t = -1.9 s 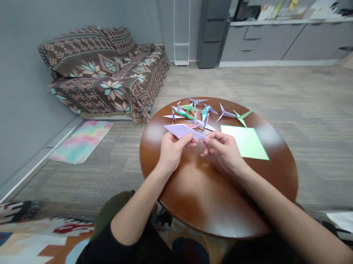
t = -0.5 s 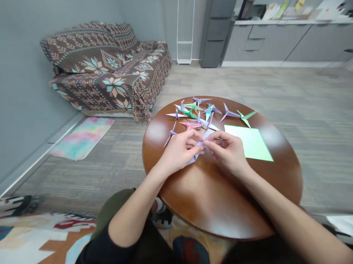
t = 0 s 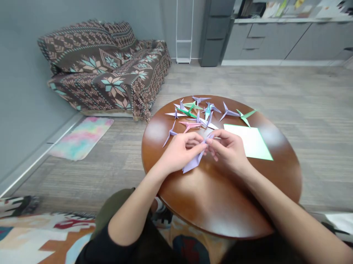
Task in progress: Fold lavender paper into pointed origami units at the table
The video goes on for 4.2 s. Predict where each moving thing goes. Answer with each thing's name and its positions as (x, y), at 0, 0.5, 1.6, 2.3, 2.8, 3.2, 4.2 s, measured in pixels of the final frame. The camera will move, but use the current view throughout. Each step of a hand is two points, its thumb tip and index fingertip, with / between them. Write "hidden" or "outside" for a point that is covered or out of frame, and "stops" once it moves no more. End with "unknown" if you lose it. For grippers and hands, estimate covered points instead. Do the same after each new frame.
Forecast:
partly folded lavender origami paper: (196, 157) (198, 150) (200, 144) (200, 148) (198, 156) (214, 161) (208, 144)
left hand: (210, 147)/(207, 146) (212, 149)/(209, 151) (207, 148)/(206, 150) (207, 147)/(204, 151) (213, 149)/(204, 152) (221, 155)/(211, 153) (208, 144)/(202, 142)
right hand: (204, 143)/(209, 143) (203, 141)/(210, 144) (203, 139)/(207, 144) (211, 135)/(213, 138) (205, 139)/(207, 142) (207, 143)/(209, 147) (207, 142)/(207, 146)

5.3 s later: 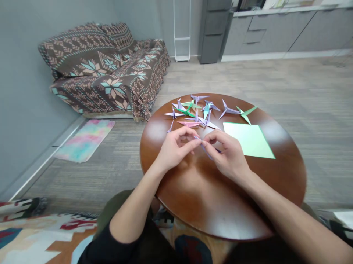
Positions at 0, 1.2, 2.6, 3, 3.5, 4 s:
partly folded lavender origami paper: (204, 145) (199, 146) (200, 139) (199, 146) (199, 153) (197, 156)
left hand: (204, 141)/(198, 139) (201, 135)/(195, 140) (184, 134)/(184, 132) (190, 145)/(189, 143) (194, 147)/(191, 146) (180, 151)/(182, 151)
right hand: (203, 142)/(205, 147) (202, 145)/(203, 147) (203, 141)/(201, 144) (196, 146)/(195, 140) (193, 148)/(195, 153) (192, 153)/(195, 159)

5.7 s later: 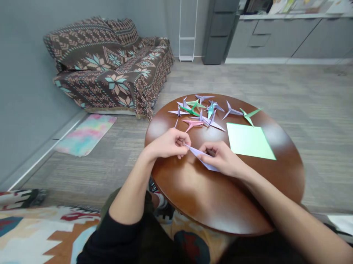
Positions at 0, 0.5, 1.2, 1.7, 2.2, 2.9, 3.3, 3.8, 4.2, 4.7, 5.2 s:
partly folded lavender origami paper: (202, 157) (205, 145) (205, 146) (205, 151) (184, 128) (207, 133) (206, 144) (202, 147) (202, 144) (202, 147) (199, 147)
left hand: (186, 153)/(187, 152) (203, 146)/(200, 143) (203, 140)/(197, 139) (206, 143)/(199, 145) (181, 120)/(174, 123) (209, 151)/(200, 148) (203, 155)/(200, 151) (203, 146)/(201, 143) (202, 144)/(201, 142) (208, 145)/(202, 144) (208, 142)/(204, 139)
right hand: (198, 158)/(201, 161) (204, 145)/(207, 150) (201, 143)/(201, 148) (203, 144)/(201, 147) (211, 140)/(210, 141) (212, 133)/(214, 137) (210, 135)/(212, 134) (203, 146)/(206, 145) (205, 144)/(208, 144) (207, 144)/(210, 143) (209, 137)/(210, 137)

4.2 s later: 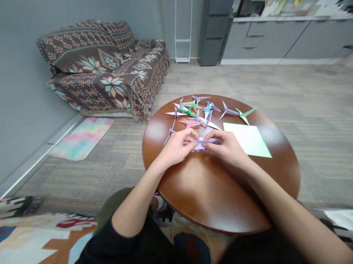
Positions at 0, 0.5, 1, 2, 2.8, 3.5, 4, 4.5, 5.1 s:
left hand: (199, 145)/(198, 142) (205, 146)/(200, 144) (205, 143)/(201, 139) stops
right hand: (202, 145)/(205, 144) (204, 144)/(207, 143) (205, 137)/(207, 137) (206, 133)/(206, 141) (206, 133)/(207, 140) (206, 133)/(207, 141) (207, 132)/(209, 140) (208, 131)/(208, 141) (205, 134)/(206, 142)

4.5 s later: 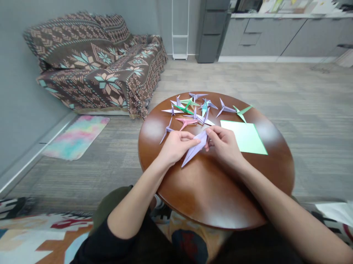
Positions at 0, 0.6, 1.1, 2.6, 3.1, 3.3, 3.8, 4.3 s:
partly folded lavender origami paper: (195, 147) (196, 149) (195, 152) (197, 140) (189, 136) (185, 133) (185, 131) (189, 131)
left hand: (203, 143)/(199, 144) (204, 141)/(201, 142) (206, 142)/(203, 144) (202, 135)/(197, 138) (194, 132)/(191, 135) (191, 129)/(185, 134) (190, 126)/(185, 128) (197, 131)/(197, 123)
right hand: (205, 128)/(205, 139) (202, 132)/(203, 140) (200, 132)/(203, 141) (199, 138)/(202, 143) (200, 140)/(201, 142) (202, 141)/(201, 141) (202, 137)/(205, 132) (198, 137)/(200, 135)

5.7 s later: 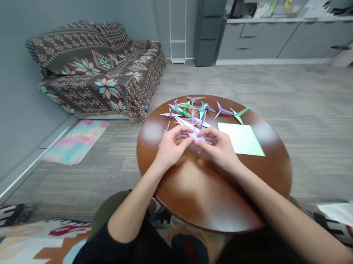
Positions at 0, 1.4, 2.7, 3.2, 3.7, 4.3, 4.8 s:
left hand: (197, 138)/(194, 133) (198, 136)/(186, 131) (196, 141)/(193, 135) (201, 143)/(195, 138) (199, 139)/(191, 140) (195, 137)/(192, 133) (196, 137)/(192, 138)

